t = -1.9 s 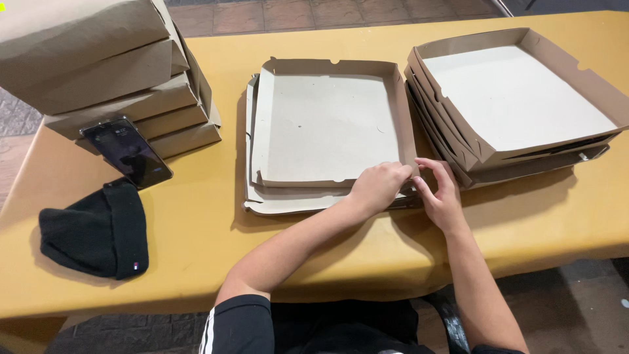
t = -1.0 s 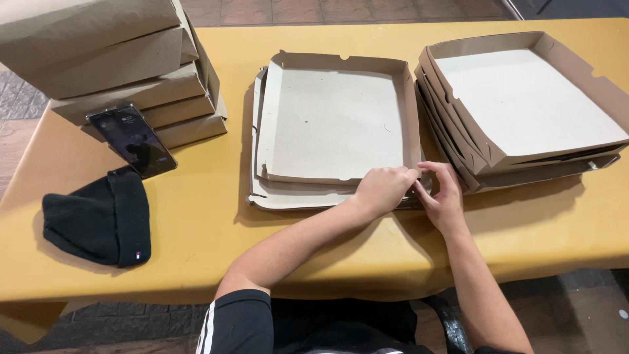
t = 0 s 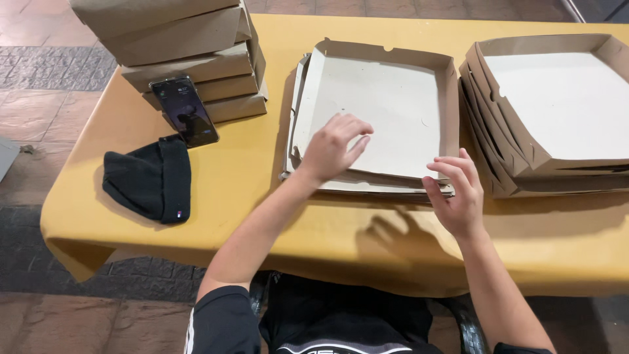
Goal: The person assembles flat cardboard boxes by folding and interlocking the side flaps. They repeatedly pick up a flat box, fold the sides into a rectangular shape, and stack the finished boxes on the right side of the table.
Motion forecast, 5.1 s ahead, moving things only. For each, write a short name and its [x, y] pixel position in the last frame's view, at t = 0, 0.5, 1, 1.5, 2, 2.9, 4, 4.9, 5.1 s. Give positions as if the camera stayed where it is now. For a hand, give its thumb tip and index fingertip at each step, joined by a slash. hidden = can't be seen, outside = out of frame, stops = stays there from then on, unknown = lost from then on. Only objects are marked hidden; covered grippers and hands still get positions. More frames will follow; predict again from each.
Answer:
brown cardboard box tray with white inside: [378, 113] [375, 114] [374, 113] [375, 112] [377, 112] [379, 113] [379, 112] [372, 128] [374, 126]
left hand: [369, 138]/[372, 133] [292, 133]/[301, 130] [288, 155]/[297, 145] [296, 160]/[306, 150] [301, 155]/[306, 155] [302, 145]/[310, 147] [296, 149]/[307, 151] [298, 124]/[297, 115] [300, 106]/[300, 95]
right hand: [424, 177]/[429, 165] [340, 185]/[337, 172] [306, 169]/[303, 155] [305, 173]/[304, 164] [308, 179]/[302, 174] [310, 168]/[304, 160] [316, 166]/[306, 158] [316, 183]/[317, 176] [324, 159]/[322, 153]

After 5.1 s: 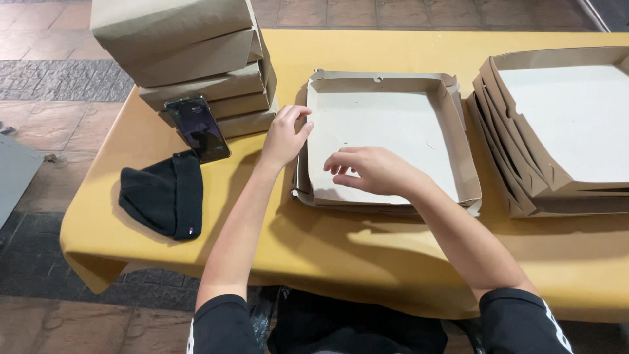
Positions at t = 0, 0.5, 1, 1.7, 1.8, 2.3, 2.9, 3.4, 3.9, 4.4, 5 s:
left hand: [312, 124]/[311, 113] [323, 93]/[319, 76] [317, 87]/[319, 77] [305, 83]/[317, 81] [305, 82]/[317, 81] [303, 81]/[312, 79] [315, 83]/[327, 83] [317, 79]/[331, 75] [316, 83]/[322, 74] [316, 82]/[320, 79] [326, 117]/[310, 116]
right hand: [335, 180]/[333, 174] [342, 112]/[340, 102] [335, 100]/[326, 76] [340, 90]/[332, 83] [342, 86]/[333, 84] [343, 83]/[335, 86] [345, 84]/[340, 84] [344, 85]/[340, 85] [346, 90]/[343, 78] [415, 99]/[415, 86] [455, 153]/[458, 147]

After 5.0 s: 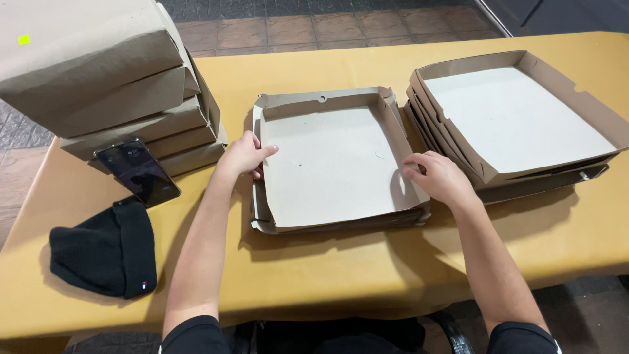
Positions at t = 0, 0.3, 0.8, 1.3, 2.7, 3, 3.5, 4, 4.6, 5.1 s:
brown cardboard box tray with white inside: [336, 160] [338, 151] [380, 113] [507, 83] [520, 103] stops
left hand: [276, 150]/[259, 151] [264, 166]/[257, 134] [282, 132]/[281, 111] [426, 97]/[419, 82] [476, 117]/[461, 118] [471, 116]/[459, 101] [427, 158]/[420, 154] [370, 227]/[368, 208] [364, 194]/[356, 196] [370, 200]/[364, 200]
right hand: [405, 171]/[407, 164] [419, 171]/[410, 168] [527, 134]/[519, 110] outside outside outside [570, 130]/[572, 117] [437, 183]/[429, 181] [451, 193]/[439, 176] [435, 187]/[434, 185]

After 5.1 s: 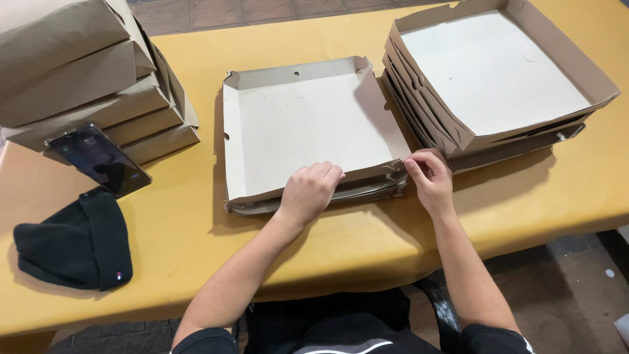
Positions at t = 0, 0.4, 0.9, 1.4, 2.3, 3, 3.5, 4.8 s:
brown cardboard box tray with white inside: [310, 133] [307, 133] [307, 132] [310, 131] [309, 132] [311, 130] [314, 145] [282, 140]
left hand: [340, 177]/[335, 178] [344, 180]/[340, 179] [347, 184]/[343, 183] [347, 185]/[342, 185] [257, 205]/[254, 202] [255, 200]/[256, 200] [250, 220]/[253, 219] [339, 214]/[340, 203]
right hand: [406, 159]/[405, 157] [393, 169]/[404, 156] [394, 168]/[402, 157] [395, 167]/[402, 156] [395, 164]/[402, 158] [393, 169]/[396, 164] [390, 182]/[406, 176] [360, 190]/[348, 185]

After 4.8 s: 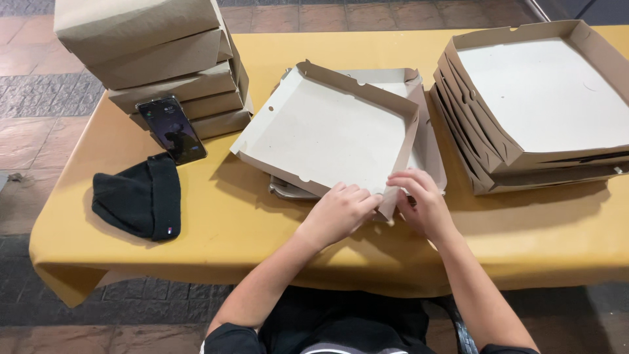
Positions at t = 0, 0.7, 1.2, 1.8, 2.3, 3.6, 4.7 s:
left hand: [374, 212]/[376, 201] [366, 207]/[375, 193] [365, 218]/[374, 194] [364, 219]/[370, 196] [362, 224]/[363, 203] [354, 221]/[360, 199] [342, 202]/[333, 188]
right hand: [398, 192]/[387, 185] [387, 214]/[376, 210] [377, 212]/[369, 208] [385, 218]/[379, 211] [384, 222]/[379, 217] [374, 215]/[372, 213] [403, 204]/[396, 199]

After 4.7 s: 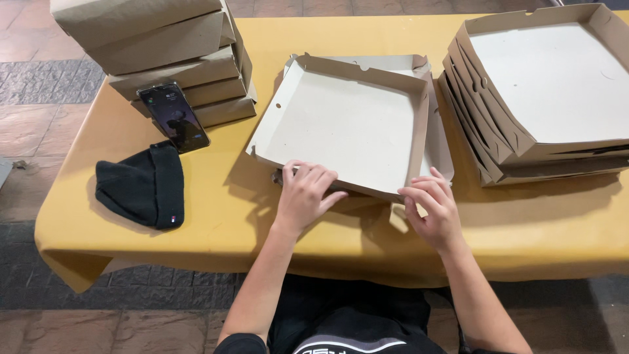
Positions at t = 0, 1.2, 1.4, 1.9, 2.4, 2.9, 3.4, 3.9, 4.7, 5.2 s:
brown cardboard box tray with white inside: [344, 126] [346, 131] [351, 129] [353, 128] [356, 129] [356, 127] [359, 125] [360, 124] [353, 141] [357, 145]
left hand: [345, 194]/[336, 179] [335, 219]/[330, 217] [349, 221]/[347, 212] [344, 220]/[348, 217] [344, 227]/[336, 225] [337, 205]/[338, 192] [346, 203]/[351, 199] [334, 205]/[343, 204] [312, 199]/[319, 186] [289, 203]/[299, 201]
right hand: [407, 196]/[400, 192] [413, 178]/[411, 159] [390, 192]/[388, 176] [357, 219]/[357, 215] [355, 223]/[356, 219] [360, 218]/[348, 217] [356, 212]/[348, 208] [350, 206]/[344, 202] [375, 220]/[378, 219] [416, 210]/[419, 208]

